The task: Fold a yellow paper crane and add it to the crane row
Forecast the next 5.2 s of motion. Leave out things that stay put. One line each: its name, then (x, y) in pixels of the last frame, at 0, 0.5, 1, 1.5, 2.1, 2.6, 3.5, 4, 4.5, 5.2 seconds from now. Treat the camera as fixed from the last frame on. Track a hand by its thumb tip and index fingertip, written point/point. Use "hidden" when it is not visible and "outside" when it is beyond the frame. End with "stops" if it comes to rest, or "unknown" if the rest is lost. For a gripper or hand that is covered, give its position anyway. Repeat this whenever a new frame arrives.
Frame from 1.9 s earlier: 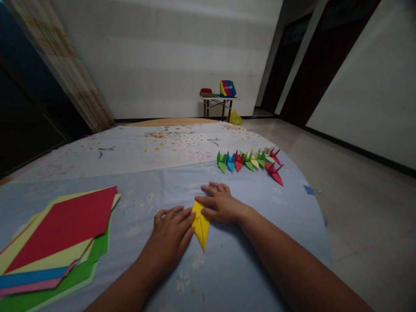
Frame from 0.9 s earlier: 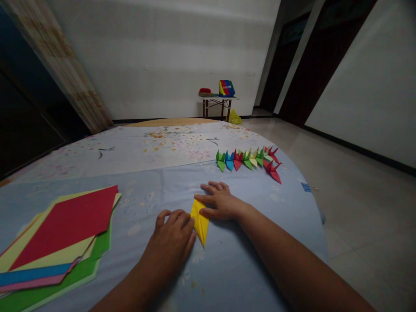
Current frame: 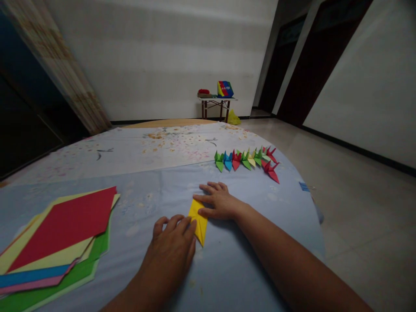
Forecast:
yellow folded origami paper: (198, 220) (198, 219) (196, 213) (190, 198) (192, 204) (194, 206) (200, 218) stops
left hand: (192, 238)/(201, 228) (183, 217)/(185, 210) (190, 214)/(190, 209) (183, 205)/(182, 206) (187, 211)/(188, 211) (190, 210)/(191, 209) (194, 216)/(195, 209) (197, 221)/(198, 216) (194, 226)/(198, 213) (195, 230)/(201, 211)

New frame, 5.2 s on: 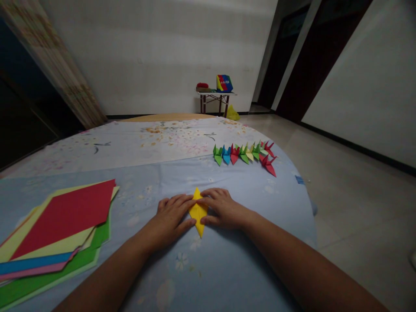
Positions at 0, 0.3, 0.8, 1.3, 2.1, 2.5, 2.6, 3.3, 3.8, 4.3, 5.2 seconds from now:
left hand: (193, 220)/(199, 203) (195, 222)/(199, 202) (195, 219)/(198, 202) (197, 226)/(198, 203) (198, 221)/(198, 201) (199, 227)/(199, 202) (199, 226)/(197, 201) (199, 226)/(199, 214) (199, 227)/(201, 217) (199, 227)/(200, 217) (200, 226)/(204, 216)

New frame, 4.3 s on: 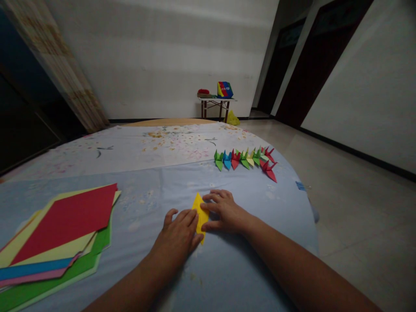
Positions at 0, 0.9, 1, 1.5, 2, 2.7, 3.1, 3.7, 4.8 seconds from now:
left hand: (200, 233)/(201, 223) (202, 232)/(206, 222) (202, 232)/(206, 223) (202, 233)/(205, 220) (184, 230)/(200, 217) (170, 246)/(198, 228) (174, 248)/(199, 229) (175, 254)/(201, 234) (201, 264)/(212, 241)
right hand: (203, 232)/(200, 208) (200, 222)/(195, 205) (197, 221)/(192, 208) (200, 199)/(197, 193) (202, 214)/(197, 205) (200, 212)/(197, 205) (200, 212)/(197, 205) (198, 214)/(197, 205) (197, 215)/(197, 205)

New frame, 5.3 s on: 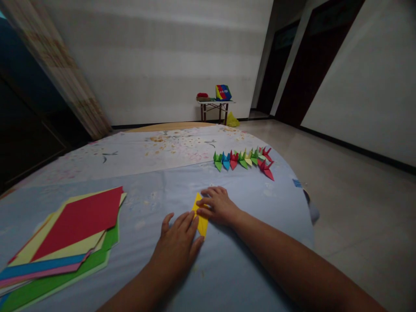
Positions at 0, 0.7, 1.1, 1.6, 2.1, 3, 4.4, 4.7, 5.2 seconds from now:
left hand: (202, 234)/(202, 221) (203, 235)/(205, 218) (203, 238)/(207, 219) (205, 238)/(207, 220) (203, 238)/(207, 218) (204, 239)/(206, 220) (197, 222)/(202, 212) (204, 222)/(204, 210) (204, 221)/(203, 209)
right hand: (199, 211)/(198, 205) (200, 206)/(197, 201) (193, 208)/(194, 188) (193, 203)/(196, 184) (193, 204)/(196, 188) (197, 195)/(200, 184) (207, 209)/(201, 204) (207, 209)/(199, 202) (207, 208)/(203, 203)

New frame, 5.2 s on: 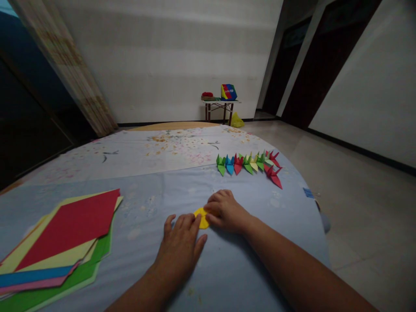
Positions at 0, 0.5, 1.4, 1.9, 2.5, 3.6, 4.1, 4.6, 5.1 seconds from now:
left hand: (204, 233)/(204, 219) (197, 228)/(201, 226) (207, 238)/(210, 230) (200, 230)/(202, 227) (202, 227)/(203, 230) (201, 223)/(203, 228) (199, 222)/(201, 224) (200, 233)/(205, 231) (201, 233)/(205, 231)
right hand: (207, 218)/(204, 211) (208, 228)/(205, 222) (210, 225)/(208, 223) (211, 226)/(208, 223) (210, 223)/(209, 221) (208, 220)/(210, 221) (206, 219)/(209, 218) (208, 219)/(209, 216) (214, 215)/(214, 210)

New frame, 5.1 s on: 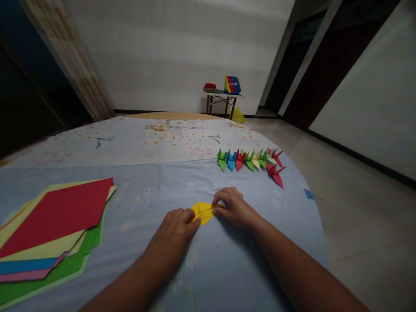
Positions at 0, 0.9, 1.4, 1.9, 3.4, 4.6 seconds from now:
yellow folded origami paper: (203, 212) (202, 213) (202, 213) (199, 216) (191, 209) (190, 210)
left hand: (198, 230)/(202, 227) (186, 230)/(198, 228) (187, 229)/(197, 226) (197, 238)/(208, 232) (189, 221)/(191, 219) (184, 224)/(195, 218)
right hand: (213, 211)/(213, 206) (212, 214)/(216, 201) (214, 206)/(216, 197) (200, 206)/(191, 198) (196, 220)/(196, 217) (197, 213)/(199, 213)

